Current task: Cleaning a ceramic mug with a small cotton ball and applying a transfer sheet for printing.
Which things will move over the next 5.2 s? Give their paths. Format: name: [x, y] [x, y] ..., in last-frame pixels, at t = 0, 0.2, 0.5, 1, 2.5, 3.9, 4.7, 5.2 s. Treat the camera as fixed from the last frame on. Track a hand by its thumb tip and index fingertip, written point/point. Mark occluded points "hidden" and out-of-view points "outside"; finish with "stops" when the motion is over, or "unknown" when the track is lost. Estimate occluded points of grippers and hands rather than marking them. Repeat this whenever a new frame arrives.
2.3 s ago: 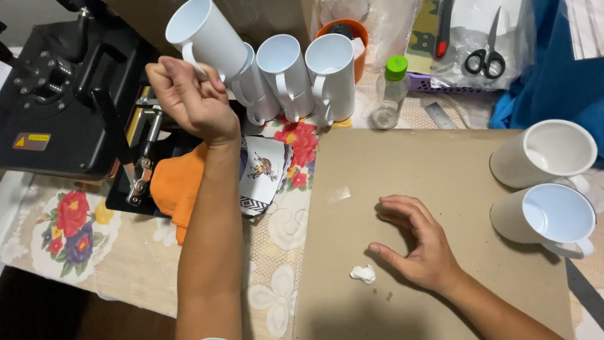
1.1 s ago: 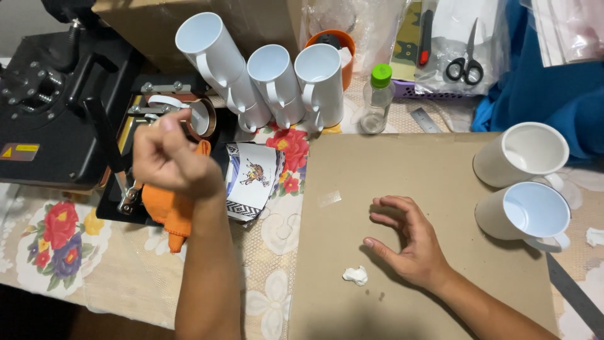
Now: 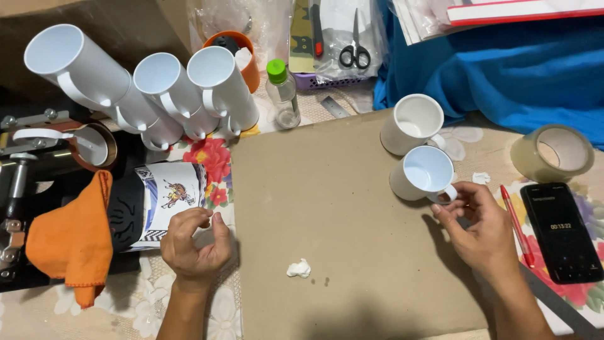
white ceramic mug with bluish interior: [422, 175] [396, 184] [318, 218] [293, 222] [304, 226] stops
purple patterned transfer sheet with white back: [406, 185] [386, 198] [312, 220] [281, 225] [293, 231] stops
left hand: [212, 211]/[203, 219] [239, 218]/[225, 210] [338, 293]/[289, 190] [309, 266]/[254, 175] [316, 257]/[289, 190] [320, 254]/[286, 193] [319, 265]/[281, 189] [318, 269]/[279, 186]
right hand: [436, 209]/[451, 189] [419, 215]/[426, 198] [350, 218]/[346, 203] [325, 245]/[329, 209] [315, 254]/[318, 231] [316, 254]/[322, 225] [316, 257]/[322, 227] [316, 260]/[326, 223]

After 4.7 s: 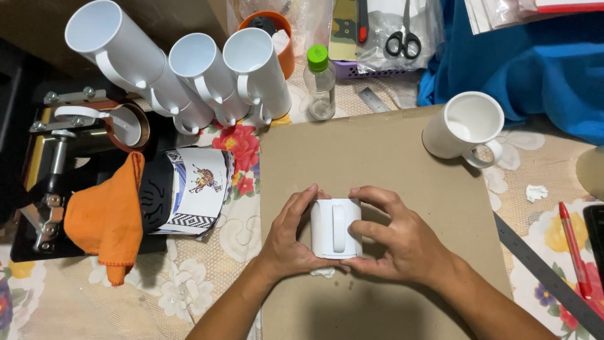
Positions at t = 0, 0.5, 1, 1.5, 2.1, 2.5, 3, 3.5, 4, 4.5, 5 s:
white ceramic mug with bluish interior: [336, 228] [337, 229] [337, 229] [339, 239] [340, 249] [338, 248] [338, 241] [329, 231] [314, 220] [349, 232] [363, 206]
purple patterned transfer sheet with white back: [323, 229] [323, 230] [324, 230] [327, 238] [329, 246] [327, 246] [351, 244] [373, 226] [355, 204] [383, 213] [316, 225]
small piece of white tape: hidden hidden hidden hidden hidden hidden hidden [396, 224] [383, 204] hidden hidden
left hand: [347, 271]/[314, 188] [345, 274]/[312, 184] [343, 276]/[312, 182] [337, 292]/[315, 183] [331, 299]/[321, 182] [329, 299]/[321, 181] [330, 295]/[311, 179] [337, 284]/[289, 174] [337, 269]/[259, 173] [361, 289]/[309, 195] [324, 225]/[302, 156]
right hand: [345, 262]/[353, 232] [345, 266]/[358, 228] [345, 268]/[371, 242] [370, 238]/[356, 228] [358, 255]/[354, 244] [360, 257]/[355, 240] [371, 245]/[370, 233] [386, 246]/[401, 221] [393, 202]/[406, 179] [361, 256]/[377, 188] [381, 228]/[392, 197]

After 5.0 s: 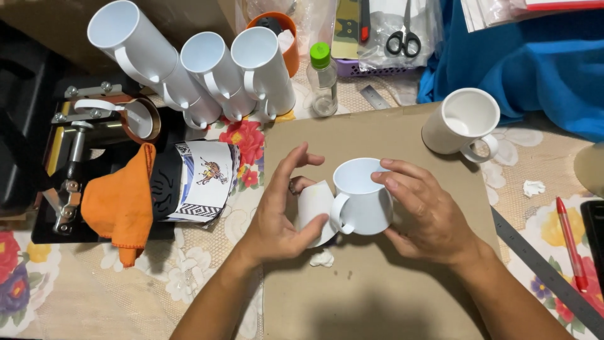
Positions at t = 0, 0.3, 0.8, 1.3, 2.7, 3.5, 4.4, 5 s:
white ceramic mug with bluish interior: [361, 195] [361, 197] [367, 191] [389, 172] [389, 181] stops
purple patterned transfer sheet with white back: [316, 212] [316, 216] [317, 213] [312, 206] [311, 220] [339, 209] [332, 220] [333, 222]
left hand: [324, 213]/[304, 147] [334, 214]/[328, 136] [338, 208]/[333, 124] [325, 204]/[322, 115] [213, 218]/[193, 121] [347, 203]/[359, 148] [351, 210]/[363, 167] [352, 210]/[361, 161]
right hand: [379, 218]/[388, 185] [390, 220]/[378, 199] [395, 209]/[384, 190] [402, 192]/[411, 170] [372, 227]/[359, 220] [369, 212]/[370, 203] [371, 217]/[367, 220] [375, 221]/[369, 228]

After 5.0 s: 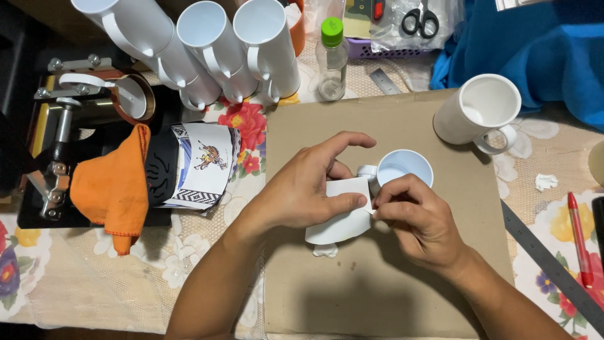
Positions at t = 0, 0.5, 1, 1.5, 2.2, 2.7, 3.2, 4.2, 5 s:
purple patterned transfer sheet with white back: [340, 212] [342, 212] [342, 213] [344, 214] [346, 214] [338, 200] [331, 199] [338, 190] [326, 178]
small piece of white tape: [371, 212] [369, 211] [367, 212] [370, 217] [374, 217] [391, 205] [557, 186] hidden hidden
left hand: [362, 201]/[373, 148] [356, 200]/[370, 146] [360, 201]/[372, 146] [359, 203]/[370, 146] [358, 200]/[366, 143] [347, 189]/[349, 136] [339, 188]/[341, 135] [317, 172]/[294, 80] [338, 225]/[339, 125]
right hand: [383, 212]/[377, 219] [373, 217]/[386, 199] [387, 209]/[370, 207] [391, 209]/[374, 218] [384, 215]/[377, 222] [406, 205]/[400, 205] [566, 189]/[568, 186] [388, 249]/[398, 203] [339, 198]/[342, 174]

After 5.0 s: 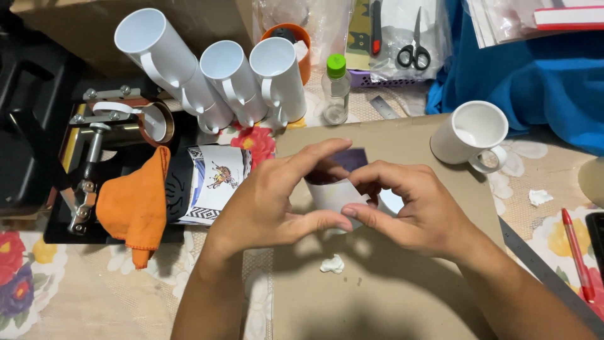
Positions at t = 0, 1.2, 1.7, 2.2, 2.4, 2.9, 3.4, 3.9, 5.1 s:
purple patterned transfer sheet with white back: [337, 192] [341, 214] [342, 217] [341, 217] [341, 217] [344, 213] [346, 216] [342, 226] [344, 220]
left hand: [349, 234]/[348, 145] [356, 200]/[365, 157] [354, 193]/[362, 158] [355, 195]/[363, 160] [354, 195]/[362, 159] [353, 193]/[357, 157] [353, 204]/[366, 158] [353, 211]/[357, 170] [348, 203]/[346, 168]
right hand: [348, 211]/[350, 189] [371, 202]/[367, 176] [373, 200]/[374, 178] [379, 198]/[373, 195] [382, 198]/[372, 199] [374, 197]/[375, 185] [379, 205]/[372, 199] [367, 212]/[375, 209] [371, 215]/[376, 210]

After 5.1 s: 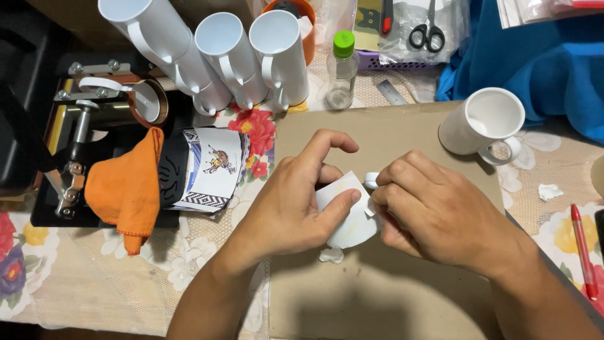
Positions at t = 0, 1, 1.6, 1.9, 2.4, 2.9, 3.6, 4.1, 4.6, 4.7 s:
purple patterned transfer sheet with white back: [348, 212] [340, 198] [335, 197] [334, 198] [339, 179] [357, 237] [314, 253] [295, 233] [198, 174] [188, 170]
small piece of white tape: [370, 211] [547, 193] [543, 192] [549, 191] hidden hidden hidden hidden hidden hidden
left hand: [354, 195]/[352, 157] [343, 182]/[338, 145] [338, 183]/[333, 145] [338, 183]/[333, 143] [332, 158]/[315, 105] [307, 259]/[308, 192] [234, 266]/[240, 258] [231, 253]/[229, 257] [168, 227]/[167, 222] [183, 218]/[191, 211]
right hand: [377, 208]/[383, 202] [557, 194]/[551, 198] [555, 194]/[552, 198] [548, 194]/[555, 189] [490, 222]/[493, 217] [396, 207]/[377, 193] [389, 236]/[367, 220] [365, 217]/[371, 238] [344, 259]/[336, 248] [334, 270]/[327, 248]

